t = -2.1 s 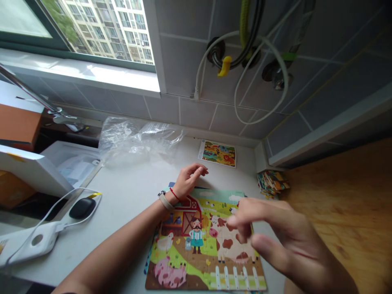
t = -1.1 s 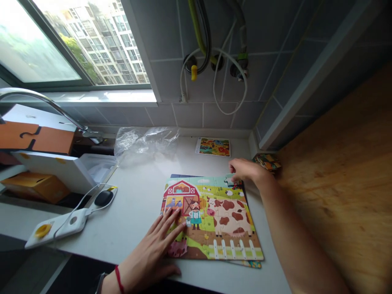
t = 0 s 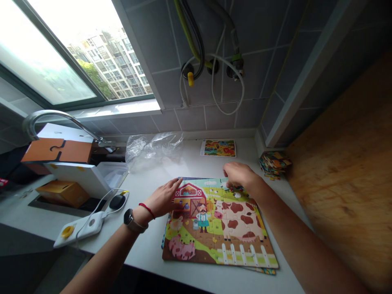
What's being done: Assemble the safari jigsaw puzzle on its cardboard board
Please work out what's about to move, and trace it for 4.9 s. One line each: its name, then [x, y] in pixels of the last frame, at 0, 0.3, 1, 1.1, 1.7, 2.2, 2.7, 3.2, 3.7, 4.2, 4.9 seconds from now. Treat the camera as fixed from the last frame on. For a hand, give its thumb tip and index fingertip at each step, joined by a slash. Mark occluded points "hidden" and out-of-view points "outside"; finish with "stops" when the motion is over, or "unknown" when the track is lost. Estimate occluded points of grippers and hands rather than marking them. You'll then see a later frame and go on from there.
farm jigsaw puzzle: [216, 220] [216, 222] [217, 224] [217, 224] [216, 224] [217, 224] [216, 226] stops
stack of farm puzzle pieces: hidden hidden hidden hidden [177, 193] [175, 189] [182, 187] [200, 182] [197, 182] [200, 186] [199, 197]
left hand: [180, 205]/[183, 179] [178, 201]/[183, 175] [180, 189]/[178, 190] [180, 190]/[179, 190] [178, 190]/[178, 190] [176, 182]/[175, 182] [182, 178]/[181, 176] [196, 191]/[193, 175] [200, 190]/[195, 169] [196, 197]/[198, 177] [186, 208]/[197, 178]
right hand: [230, 187]/[226, 178] [229, 186]/[224, 177] [222, 193]/[215, 179] [222, 192]/[216, 179] [222, 196]/[216, 180] [218, 193]/[211, 180] [217, 194]/[211, 180] [210, 186]/[210, 182] [202, 184]/[199, 180] [205, 195]/[201, 185] [210, 210]/[201, 197]

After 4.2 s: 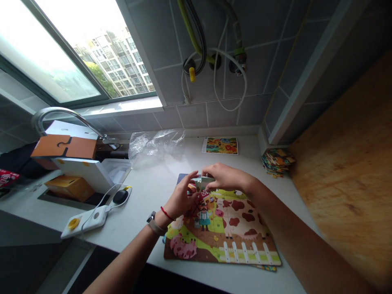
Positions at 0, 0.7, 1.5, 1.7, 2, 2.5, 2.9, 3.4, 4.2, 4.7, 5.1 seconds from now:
stack of farm puzzle pieces: [201, 183] [200, 193] [196, 184] [196, 184] [195, 182] [195, 169] [200, 163] [197, 164] [200, 160] [201, 172] [203, 171]
left hand: [197, 194]/[199, 174] [187, 204]/[198, 175] [192, 188]/[195, 182] [193, 190]/[194, 184] [192, 191]/[190, 190] [192, 180]/[188, 169] [196, 164]/[192, 158] [192, 162]/[195, 161] [193, 167]/[197, 156] [201, 177]/[200, 158] [199, 175]/[201, 159]
right hand: [206, 191]/[202, 182] [211, 207]/[201, 193] [206, 188]/[202, 182] [206, 185]/[204, 182] [201, 187]/[200, 182] [196, 167]/[197, 161] [203, 166]/[205, 163] [198, 172]/[201, 167] [199, 165]/[205, 157] [204, 175]/[198, 161] [203, 179]/[206, 154]

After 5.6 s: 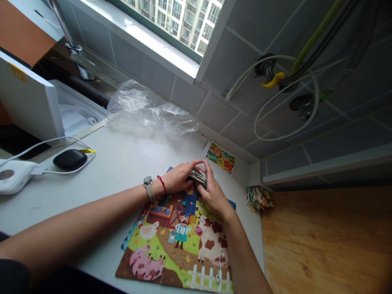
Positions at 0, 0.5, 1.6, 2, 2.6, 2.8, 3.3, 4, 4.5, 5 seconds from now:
farm jigsaw puzzle: [180, 248] [180, 248] [184, 239] [183, 238] [186, 238] [185, 239] stops
bunch of cow puzzle pieces: hidden hidden hidden hidden hidden hidden [229, 222] [236, 225] [244, 226] [236, 223]
left hand: [192, 181]/[205, 163] [191, 181]/[201, 178] stops
right hand: [198, 185]/[204, 160] [204, 215]/[203, 201] [208, 207]/[207, 202] [218, 213]/[214, 203] [231, 234]/[228, 216] [231, 235]/[229, 219] [230, 233]/[228, 215] [235, 233]/[238, 226] [245, 232]/[249, 231] [233, 229]/[236, 224]

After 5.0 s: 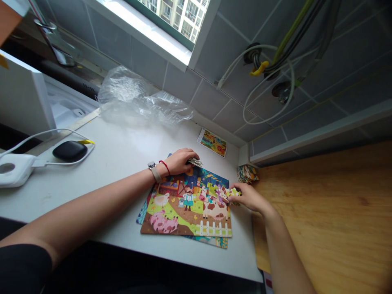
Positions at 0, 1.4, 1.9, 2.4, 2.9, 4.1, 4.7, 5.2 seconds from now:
bunch of cow puzzle pieces: [230, 194] [215, 194] [209, 196] [205, 197] [209, 199] [211, 199] [208, 184] hidden
left hand: [192, 165]/[199, 161] [191, 165]/[199, 162] [191, 164]/[198, 161] [191, 165]/[199, 161] [192, 164]/[198, 161] [191, 164]/[199, 161] [193, 163]/[199, 157] [190, 165]/[200, 149]
right hand: [229, 199]/[231, 195] [217, 204]/[220, 194] [210, 207]/[214, 197] [204, 209]/[203, 190] [206, 209]/[211, 201] [205, 208]/[210, 194] [202, 190]/[207, 177] [194, 164]/[200, 153]

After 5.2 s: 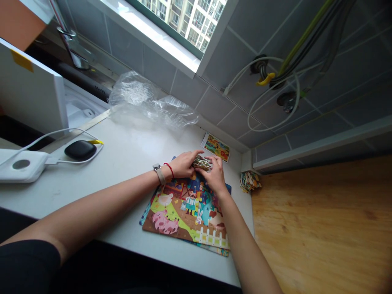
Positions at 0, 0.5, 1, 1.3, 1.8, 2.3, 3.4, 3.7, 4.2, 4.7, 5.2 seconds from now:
farm jigsaw puzzle: [187, 220] [187, 220] [187, 220] [187, 220] [187, 220] [187, 220] [187, 220] [187, 220] [187, 220] [181, 208] [182, 192]
stack of farm puzzle pieces: [202, 163] [199, 161] [202, 162] [214, 145] [190, 123] [166, 114] [170, 123] stops
clear plastic bag: [176, 114] [176, 114] [176, 114] [176, 114] [176, 114] [168, 108] [177, 120] stops
left hand: [193, 168]/[204, 153] [199, 169]/[204, 144] [201, 167]/[204, 144] [199, 158]/[198, 140] [199, 165]/[198, 167] [198, 166]/[195, 168] [197, 165]/[197, 168] [199, 164]/[198, 168] [211, 190]/[213, 178] [218, 242]/[226, 219] [212, 208]/[219, 191]
right hand: [197, 168]/[203, 157] [197, 169]/[197, 154] [199, 167]/[201, 159] [206, 149]/[214, 141] [185, 117]/[185, 119] [169, 113]/[171, 108] [187, 126]/[185, 130] [209, 146]/[209, 146] [245, 185]/[240, 184] [247, 184]/[239, 184] [235, 185]/[232, 180]

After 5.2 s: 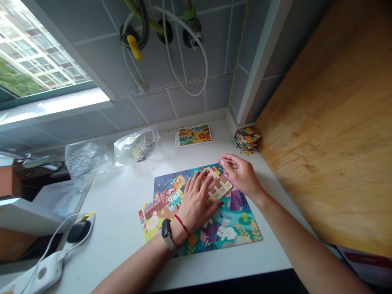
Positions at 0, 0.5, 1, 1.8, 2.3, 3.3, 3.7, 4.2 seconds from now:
farm jigsaw puzzle: [184, 203] [182, 201] [182, 203] [174, 206] [173, 206] [160, 211] stops
bunch of fence puzzle pieces: hidden hidden [219, 184] [218, 181] [218, 180] [212, 187] [209, 182] [207, 190]
left hand: [217, 199]/[213, 178] [215, 198]/[212, 175] [216, 199]/[211, 173] [209, 194]/[209, 173] [209, 194]/[208, 170] [209, 193]/[209, 176] [205, 186]/[204, 174] [208, 192]/[201, 169]
right hand: [220, 162]/[218, 158] [214, 171]/[213, 169] [213, 174]/[212, 177] [212, 169]/[212, 173] [214, 167]/[211, 167] [206, 187]/[212, 190] [207, 180]/[210, 179] [202, 180]/[204, 183]

